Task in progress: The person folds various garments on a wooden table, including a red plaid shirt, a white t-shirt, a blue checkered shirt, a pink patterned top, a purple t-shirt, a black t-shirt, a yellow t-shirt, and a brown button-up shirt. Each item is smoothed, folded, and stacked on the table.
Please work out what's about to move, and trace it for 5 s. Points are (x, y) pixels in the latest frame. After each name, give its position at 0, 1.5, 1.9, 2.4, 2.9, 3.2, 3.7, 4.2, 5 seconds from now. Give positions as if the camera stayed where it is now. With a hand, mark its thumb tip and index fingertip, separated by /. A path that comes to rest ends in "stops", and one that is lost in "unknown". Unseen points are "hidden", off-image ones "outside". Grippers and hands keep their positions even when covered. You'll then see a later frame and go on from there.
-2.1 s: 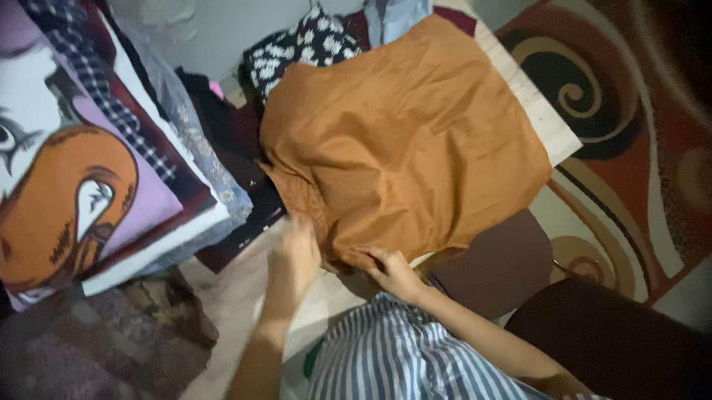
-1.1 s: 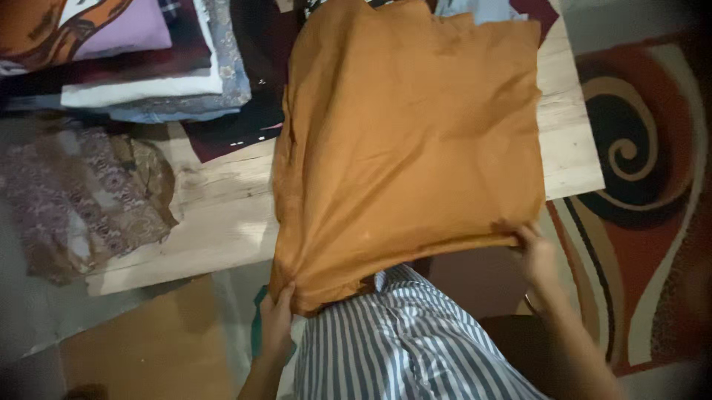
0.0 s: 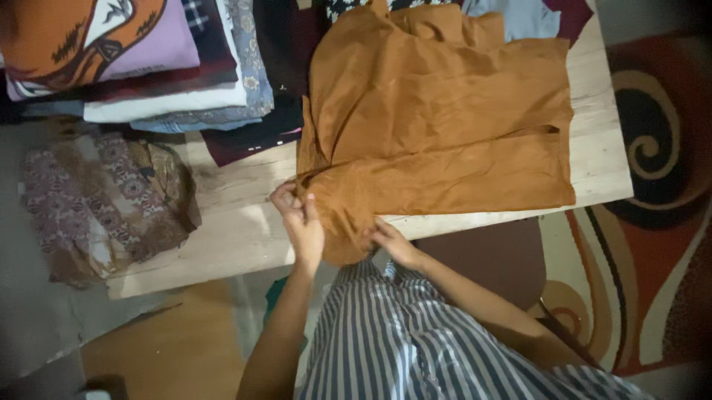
brown button-up shirt: (434, 128) (418, 124) (423, 108) (428, 142) (421, 163) (425, 163) (434, 162) (416, 163) (408, 167)
left hand: (309, 198)/(296, 190) (316, 126)/(313, 114) (326, 73)/(310, 51) (312, 158)/(321, 146) (334, 186)/(323, 186) (356, 218)/(363, 215) (318, 175)/(313, 177) (393, 169)/(394, 153) (431, 178)/(432, 145)
right hand: (366, 233)/(364, 230) (497, 153)/(501, 139) (476, 73)/(471, 42) (527, 148)/(523, 139) (426, 159)/(421, 156) (395, 125)/(387, 140) (555, 116)/(547, 112) (499, 178)/(539, 163) (501, 160)/(523, 150)

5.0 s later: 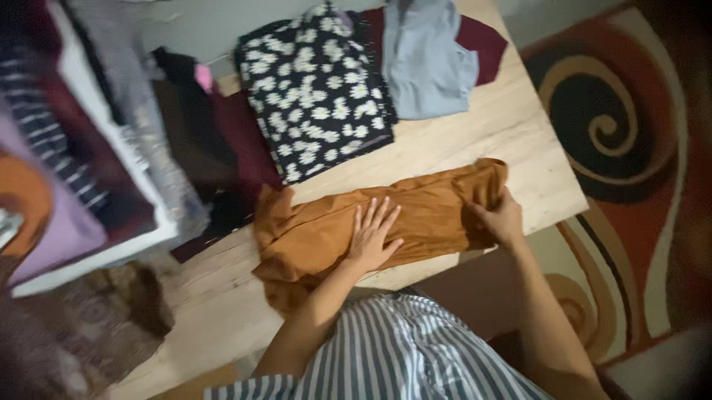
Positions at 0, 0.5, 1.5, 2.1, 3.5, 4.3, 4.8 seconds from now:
brown button-up shirt: (378, 228) (295, 274) (299, 267) (312, 395) (293, 286) (288, 299) (290, 299)
left hand: (402, 238)/(396, 205) (226, 278)/(214, 260) (295, 262)/(270, 220) (282, 331)/(285, 313) (242, 269)/(242, 265) (264, 319)/(253, 303) (229, 333)/(224, 319)
right hand: (468, 204)/(489, 187) (297, 297)/(296, 246) (343, 247)/(354, 243) outside (324, 279)/(324, 259) (318, 294)/(307, 283) (317, 280)/(316, 274)

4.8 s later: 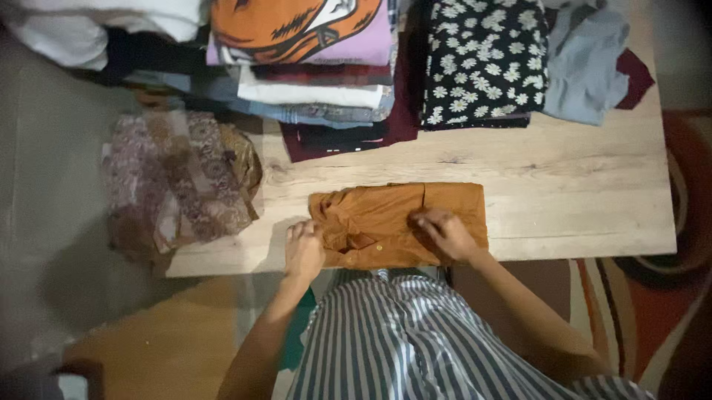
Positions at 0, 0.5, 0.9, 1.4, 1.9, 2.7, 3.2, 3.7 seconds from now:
brown button-up shirt: (396, 226) (391, 221) (388, 219) (348, 172) (344, 122) outside outside outside
left hand: (316, 240)/(317, 226) (351, 261)/(343, 257) (354, 250)/(335, 247) (320, 220)/(305, 198) (265, 180)/(216, 123) outside outside outside
right hand: (421, 221)/(416, 219) (386, 208)/(385, 173) (384, 207)/(376, 180) (381, 180)/(378, 149) (422, 184)/(430, 148) outside outside outside

